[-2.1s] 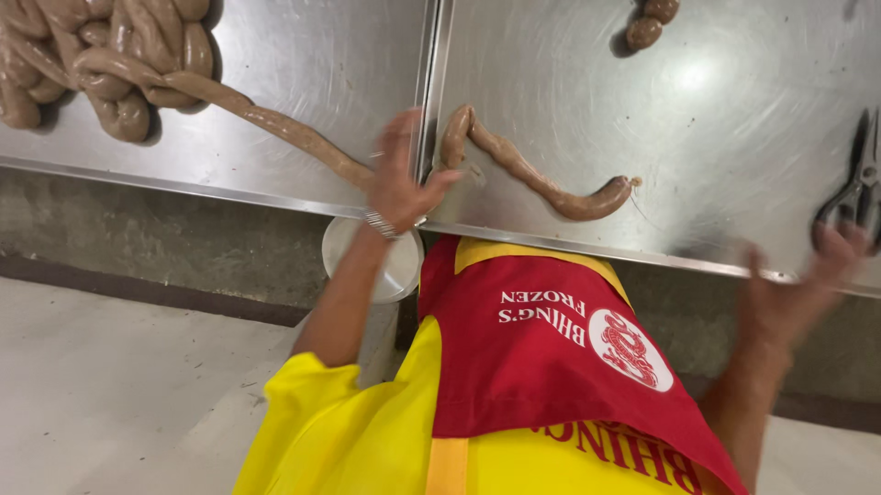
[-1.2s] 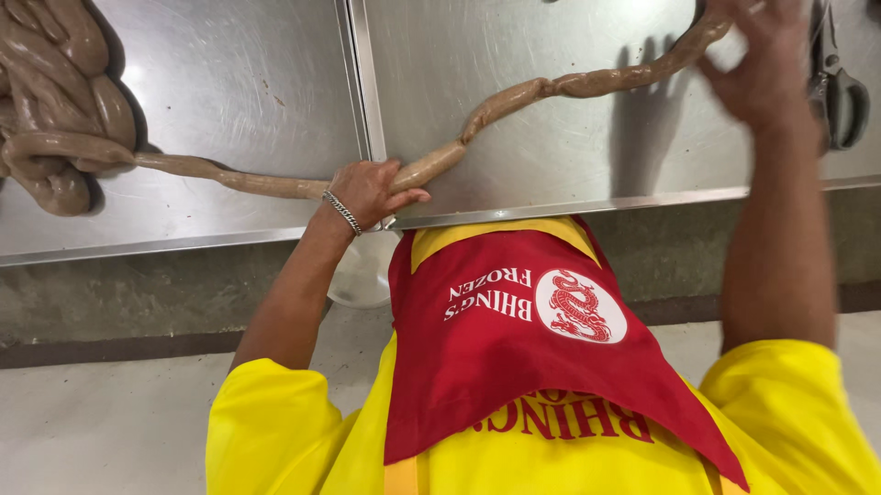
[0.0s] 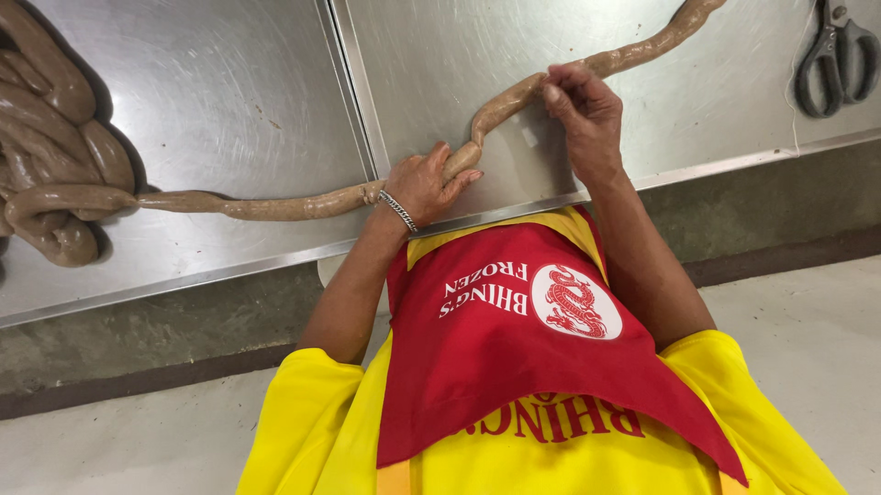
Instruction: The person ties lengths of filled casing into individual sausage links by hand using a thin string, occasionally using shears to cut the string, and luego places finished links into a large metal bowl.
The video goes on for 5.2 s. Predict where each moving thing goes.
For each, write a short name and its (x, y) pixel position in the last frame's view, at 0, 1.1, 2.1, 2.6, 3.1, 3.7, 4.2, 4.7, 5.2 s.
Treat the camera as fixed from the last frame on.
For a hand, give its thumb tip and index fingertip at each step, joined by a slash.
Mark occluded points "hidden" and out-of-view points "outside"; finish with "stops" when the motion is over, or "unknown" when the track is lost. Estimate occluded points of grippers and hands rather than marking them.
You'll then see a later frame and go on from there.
long filled sausage casing: (443, 168) (485, 143) (476, 142) (510, 144) (498, 137) (502, 157) (498, 144) (500, 183) (500, 183)
left hand: (476, 174)/(448, 163) (506, 139)/(499, 139) (492, 124)/(503, 143) (549, 154)/(517, 149) (519, 144)/(501, 145) (506, 131)/(507, 162) (512, 125)/(525, 159) (495, 195)/(485, 189) (469, 200)/(468, 190)
right hand: (546, 93)/(546, 75) (624, 145)/(603, 122) (537, 156)/(531, 133) outside outside (653, 84)/(645, 44) (650, 110)/(649, 86) (509, 194)/(512, 161) (516, 163)/(527, 155)

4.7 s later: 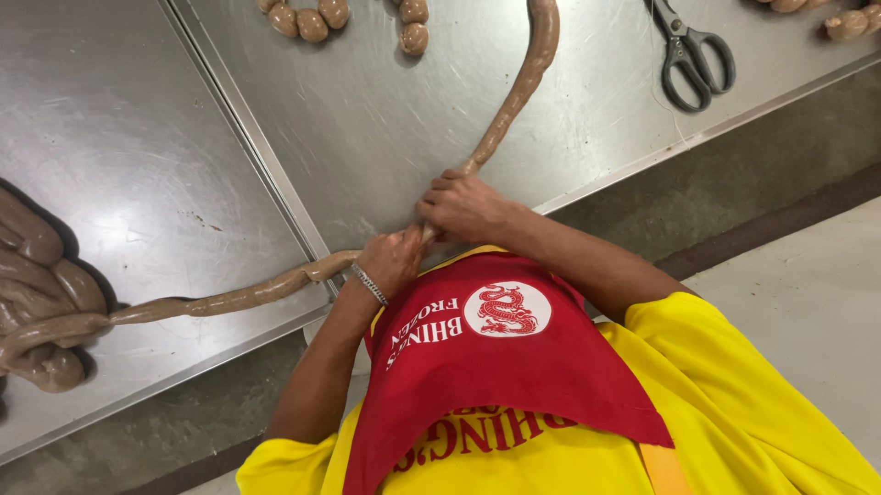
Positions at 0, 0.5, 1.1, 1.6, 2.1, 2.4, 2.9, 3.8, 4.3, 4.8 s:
long filled sausage casing: (424, 231) (438, 228) (432, 230) (431, 209) (462, 183) (473, 197) (469, 209) (466, 156) (458, 142) outside
left hand: (425, 242)/(416, 238) (401, 251)/(399, 243) (381, 266)/(378, 260) (384, 265)/(384, 261) (404, 231)/(402, 218) (401, 230)/(399, 226) (404, 224)/(403, 219) (367, 222)/(363, 212) (353, 208)/(338, 187) (614, 22)/outside
right hand: (432, 240)/(427, 211) (430, 212)/(439, 204) (464, 175)/(482, 168) (493, 142)/(507, 129) (461, 222)/(434, 155) (415, 227)/(424, 211) (445, 191)/(462, 186) (410, 193)/(403, 175) (655, 153)/(687, 133) (763, 82)/(845, 10)

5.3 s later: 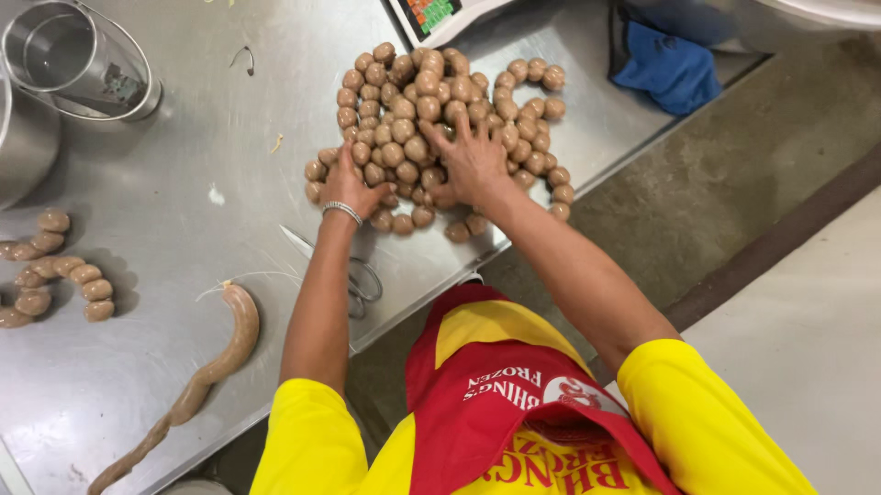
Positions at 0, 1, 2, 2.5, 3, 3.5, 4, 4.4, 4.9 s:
bunch of sausage links: (410, 121) (131, 210) outside (367, 219) (551, 114) (583, 40) stops
bunch of sausage links: (489, 172) (489, 172) (489, 172) (489, 172) (489, 172) (489, 172) (346, 210) (343, 204) (396, 177)
left hand: (392, 190)/(345, 140) (192, 241)/(191, 210) outside unknown
right hand: (434, 197)/(426, 118) (202, 258)/(189, 178) outside unknown

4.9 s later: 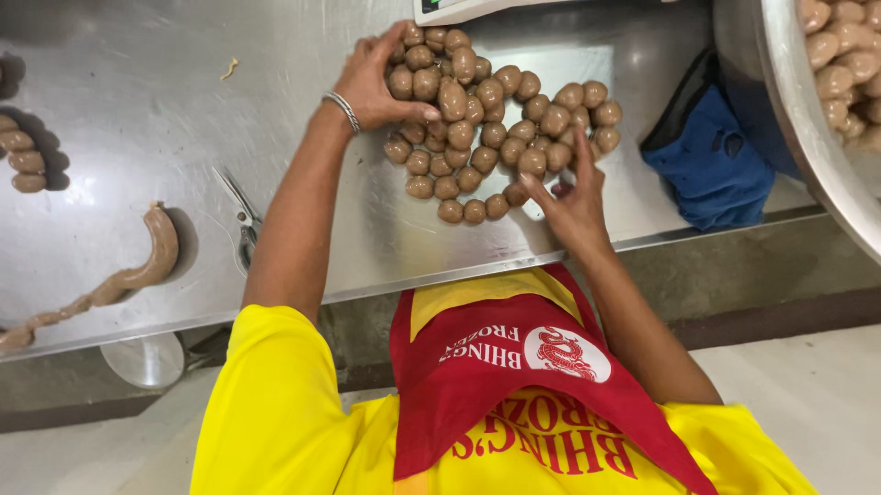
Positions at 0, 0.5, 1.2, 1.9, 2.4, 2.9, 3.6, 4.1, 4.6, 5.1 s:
long filled sausage casing: (76, 308) (76, 308) (76, 308) (76, 308) (76, 308) (76, 308) (76, 308) (240, 323) (222, 390) (200, 418)
black-handled shears: (245, 223) (245, 223) (245, 223) (245, 223) (245, 223) (245, 223) (245, 223) (451, 251) (561, 227) (561, 227)
bunch of sausage links: (482, 121) (490, 132) (469, 232) outside outside outside hidden hidden hidden hidden
left hand: (431, 126)/(400, 23) (448, 133)/(443, 83) (416, 225)/(394, 171) (597, 315)/(560, 209) unknown
right hand: (518, 185)/(574, 130) (475, 165)/(500, 98) (435, 250)/(449, 185) (606, 403)/(666, 296) unknown

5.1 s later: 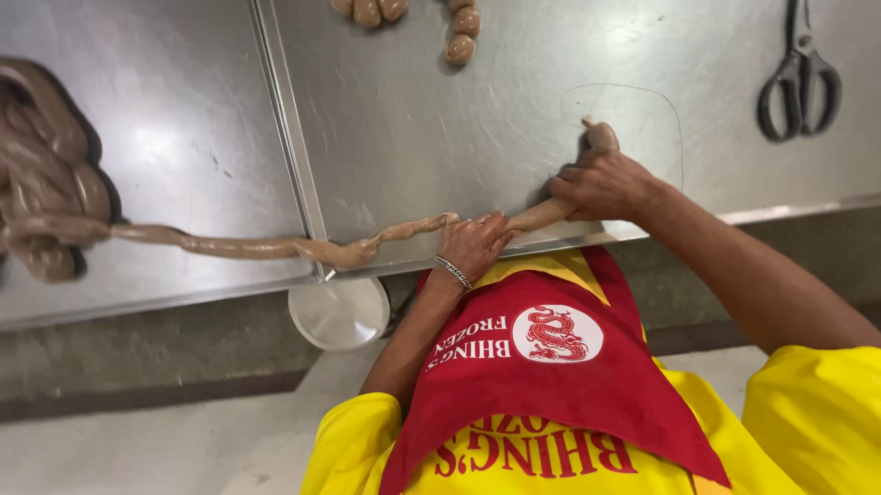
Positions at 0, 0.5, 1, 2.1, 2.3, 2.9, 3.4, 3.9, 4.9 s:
long filled sausage casing: (468, 224) (501, 191) (642, 140) (793, 103) (835, 116) (635, 180) (638, 164) (666, 159) (623, 193)
thin white string: (672, 107) (722, 170) (811, 206) (758, 204) (679, 248) (727, 234) (781, 217) (852, 236) (708, 252)
left hand: (513, 237)/(498, 220) (472, 210)/(455, 189) (562, 173)/(547, 173) (566, 139)/(572, 158) (563, 125)/(578, 155) (567, 162)/(572, 167) (575, 156)/(577, 174) (564, 162)/(576, 160) (544, 160)/(553, 177)
right hand: (563, 212)/(567, 190) (669, 168)/(678, 178) outside (714, 337)/(705, 339) (680, 329)/(676, 337) (593, 142)/(571, 100) (834, 277)/(829, 286) (803, 258)/(795, 260) (744, 329)/(724, 325)

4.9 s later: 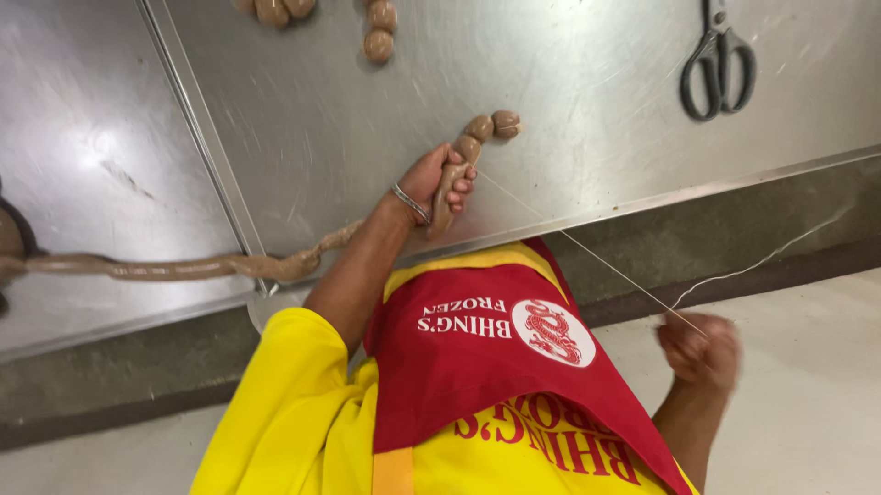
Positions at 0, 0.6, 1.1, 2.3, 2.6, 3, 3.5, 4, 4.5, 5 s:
long filled sausage casing: (438, 223) (428, 225) (435, 217) (432, 223) (436, 222) (432, 220) (430, 210) (416, 218) (436, 223) (434, 225)
thin white string: (592, 254) (615, 251) (637, 247) (603, 243) (560, 259) (587, 212) (535, 243) (509, 251) (528, 243) (552, 232)
left hand: (458, 157)/(468, 174) (474, 165)/(474, 181) (468, 169)/(470, 187) (469, 173)/(470, 195) (458, 159)/(467, 178) (463, 200)/(468, 176) (461, 173)/(458, 202) (434, 174)/(430, 183) (449, 187)/(456, 197) (453, 172)/(456, 180)
right hand: (652, 316)/(636, 312) (485, 194)/(453, 152) (625, 297)/(616, 296) (647, 285)/(640, 284) (612, 320)/(606, 321) (645, 211)/(654, 173) (589, 284)/(577, 274) (587, 304)/(586, 311) (524, 163)/(522, 141) (609, 279)/(600, 276)

